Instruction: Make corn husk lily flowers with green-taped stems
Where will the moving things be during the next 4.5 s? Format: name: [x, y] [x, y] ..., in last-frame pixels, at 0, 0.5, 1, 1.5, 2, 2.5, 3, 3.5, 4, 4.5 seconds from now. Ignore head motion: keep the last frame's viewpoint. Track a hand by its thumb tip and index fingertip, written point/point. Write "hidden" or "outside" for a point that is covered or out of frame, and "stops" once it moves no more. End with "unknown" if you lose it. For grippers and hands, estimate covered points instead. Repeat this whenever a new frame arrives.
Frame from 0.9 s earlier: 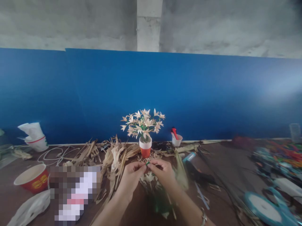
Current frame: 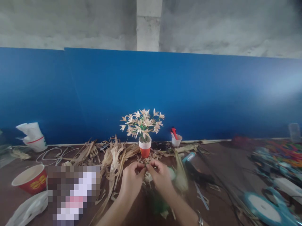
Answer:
green ribbon strip: [153, 200] [161, 200] [146, 167] [147, 167] [152, 199] [147, 178] [147, 183] [147, 184] [146, 181] [144, 176]
left hand: [145, 168]/[146, 169] [147, 170]/[152, 169] [141, 170]/[144, 171] [143, 169]/[145, 171] [144, 171]/[145, 175] [138, 167]/[140, 167] [135, 171]/[137, 172] [136, 169]/[137, 171] [137, 170]/[138, 172] [135, 163]/[137, 164]
right hand: [148, 165]/[148, 171] [148, 166]/[149, 170] [147, 169]/[145, 169] [148, 168]/[146, 168] [148, 166]/[148, 171] [151, 178]/[149, 181] [156, 184]/[153, 183] [157, 193]/[145, 180] [170, 181]/[161, 180] [159, 173]/[156, 174]

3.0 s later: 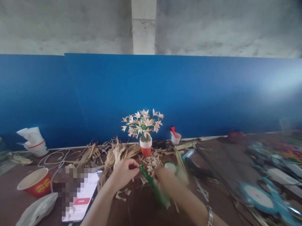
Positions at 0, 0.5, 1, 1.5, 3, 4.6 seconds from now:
green ribbon strip: [150, 180] [150, 180] [149, 177] [147, 173] hidden [148, 160]
black-handled scissors: hidden hidden hidden [158, 161] [158, 146] [148, 172]
left hand: [138, 169]/[140, 170] [139, 167]/[140, 169] [140, 168]/[141, 170] [138, 161]/[139, 162] unknown
right hand: [158, 181]/[155, 180] [160, 189]/[148, 178] [172, 177]/[163, 176] [161, 169]/[158, 171] [161, 146]/[156, 149] [141, 176]/[145, 174]

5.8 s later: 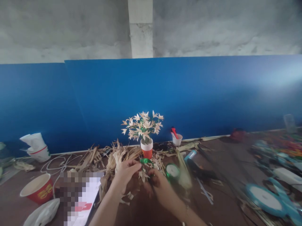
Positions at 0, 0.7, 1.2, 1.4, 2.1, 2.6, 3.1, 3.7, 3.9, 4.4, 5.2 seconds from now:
green ribbon strip: [145, 161] [147, 162] [149, 164] [149, 164] [148, 164] [148, 167] [149, 168] [149, 168] [149, 170] [147, 179] [148, 189]
corn husk lily with green stem: [143, 175] [148, 176] [150, 180] [150, 181] [149, 182] [149, 183] [150, 185] [150, 186] [150, 187] [150, 187] [129, 179]
black-handled scissors: [148, 176] [151, 176] [154, 180] [155, 181] [154, 182] [153, 180] [153, 180] [151, 176] [151, 177] [151, 178] [148, 186]
left hand: [142, 163]/[140, 168] [144, 166]/[141, 168] [145, 168]/[142, 171] [145, 169]/[142, 172] [144, 170]/[143, 172] [144, 172]/[142, 174] [143, 174]/[142, 175] [144, 175]/[144, 176] [145, 175]/[145, 176] [145, 175]/[144, 176] [131, 172]/[133, 167]
right hand: [145, 178]/[147, 179] [144, 190]/[146, 180] [150, 187]/[145, 182] [150, 188]/[145, 186] [146, 189]/[145, 188] [146, 189]/[146, 186] [146, 192]/[147, 185] [147, 192]/[149, 186] [148, 194]/[149, 185] [148, 194]/[149, 186] [163, 205]/[152, 194]

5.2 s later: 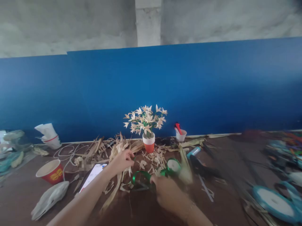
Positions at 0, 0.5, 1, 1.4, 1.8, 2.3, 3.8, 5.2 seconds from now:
corn husk lily with green stem: [130, 170] [142, 165] [143, 164] [142, 152] [141, 161] [134, 160] [129, 159] [133, 160]
black-handled scissors: [147, 178] [153, 185] [162, 172] [153, 187] [151, 184] [148, 191] stops
left hand: [132, 164]/[134, 160] [133, 175]/[138, 173] [141, 164]/[141, 168] [139, 154]/[138, 157] [144, 165]/[141, 169] [138, 164]/[136, 166] [134, 161]/[134, 161] [138, 162]/[137, 166]
right hand: [161, 196]/[152, 185] [169, 204]/[157, 193] [167, 181]/[165, 175] [166, 199]/[160, 190] [162, 203]/[156, 187] [147, 168]/[148, 170] [158, 159]/[157, 162] [154, 159]/[153, 160]

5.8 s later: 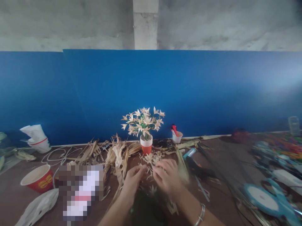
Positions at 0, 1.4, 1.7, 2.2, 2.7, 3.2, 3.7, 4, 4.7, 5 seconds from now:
green ribbon strip: [139, 199] [139, 199] [139, 199] [139, 199] [139, 199] [139, 199] [139, 199] [139, 199] [139, 199] [153, 181]
corn husk lily with bare stem: [149, 159] [143, 156] [143, 157] [145, 158] [145, 158] [145, 158] [151, 166] [141, 156] [145, 158] [150, 162]
black hot glue gun: [195, 168] [163, 166] [157, 171] [158, 171] [158, 171] [158, 172] [175, 173] [192, 160] [195, 167] [195, 167]
left hand: [147, 165]/[147, 172] [145, 164]/[142, 166] [145, 165]/[144, 169] [147, 166]/[145, 170] [147, 165]/[145, 170] [147, 166]/[146, 170] [151, 171]/[149, 175] [142, 163]/[141, 166] [145, 165]/[144, 169] [149, 170]/[147, 175]
right hand: [156, 169]/[153, 169] [160, 168]/[162, 168] [155, 173]/[156, 173] [157, 173]/[157, 174] [158, 174]/[157, 175] [158, 175]/[158, 177] [173, 174]/[171, 173] [202, 169]/[192, 159] [161, 171]/[157, 174] [159, 165]/[156, 164]

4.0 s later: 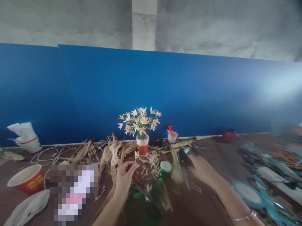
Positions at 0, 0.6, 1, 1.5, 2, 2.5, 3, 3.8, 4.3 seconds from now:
green ribbon strip: [140, 196] [140, 196] [149, 178] [157, 159] [147, 164] [147, 162] [149, 150] [147, 165] [144, 166]
corn husk lily with bare stem: [137, 155] [141, 157] [145, 162] [135, 168] [138, 161] [136, 159] [130, 155] [130, 154] [135, 157]
black hot glue gun: [186, 159] [188, 165] stops
left hand: [138, 163]/[136, 166] [141, 165]/[139, 168] [144, 169]/[142, 174] [145, 177]/[144, 178] [138, 171]/[137, 171] [137, 172]/[136, 171] [132, 165]/[132, 166] [132, 164]/[130, 164] [137, 168]/[136, 165]
right hand: [195, 168]/[186, 158] [156, 170]/[153, 173] [155, 164]/[151, 163] [172, 133]/[174, 133] [153, 167]/[143, 162] [152, 160]/[146, 161] [156, 156]/[154, 159] [158, 171]/[157, 176] [149, 164]/[141, 165]

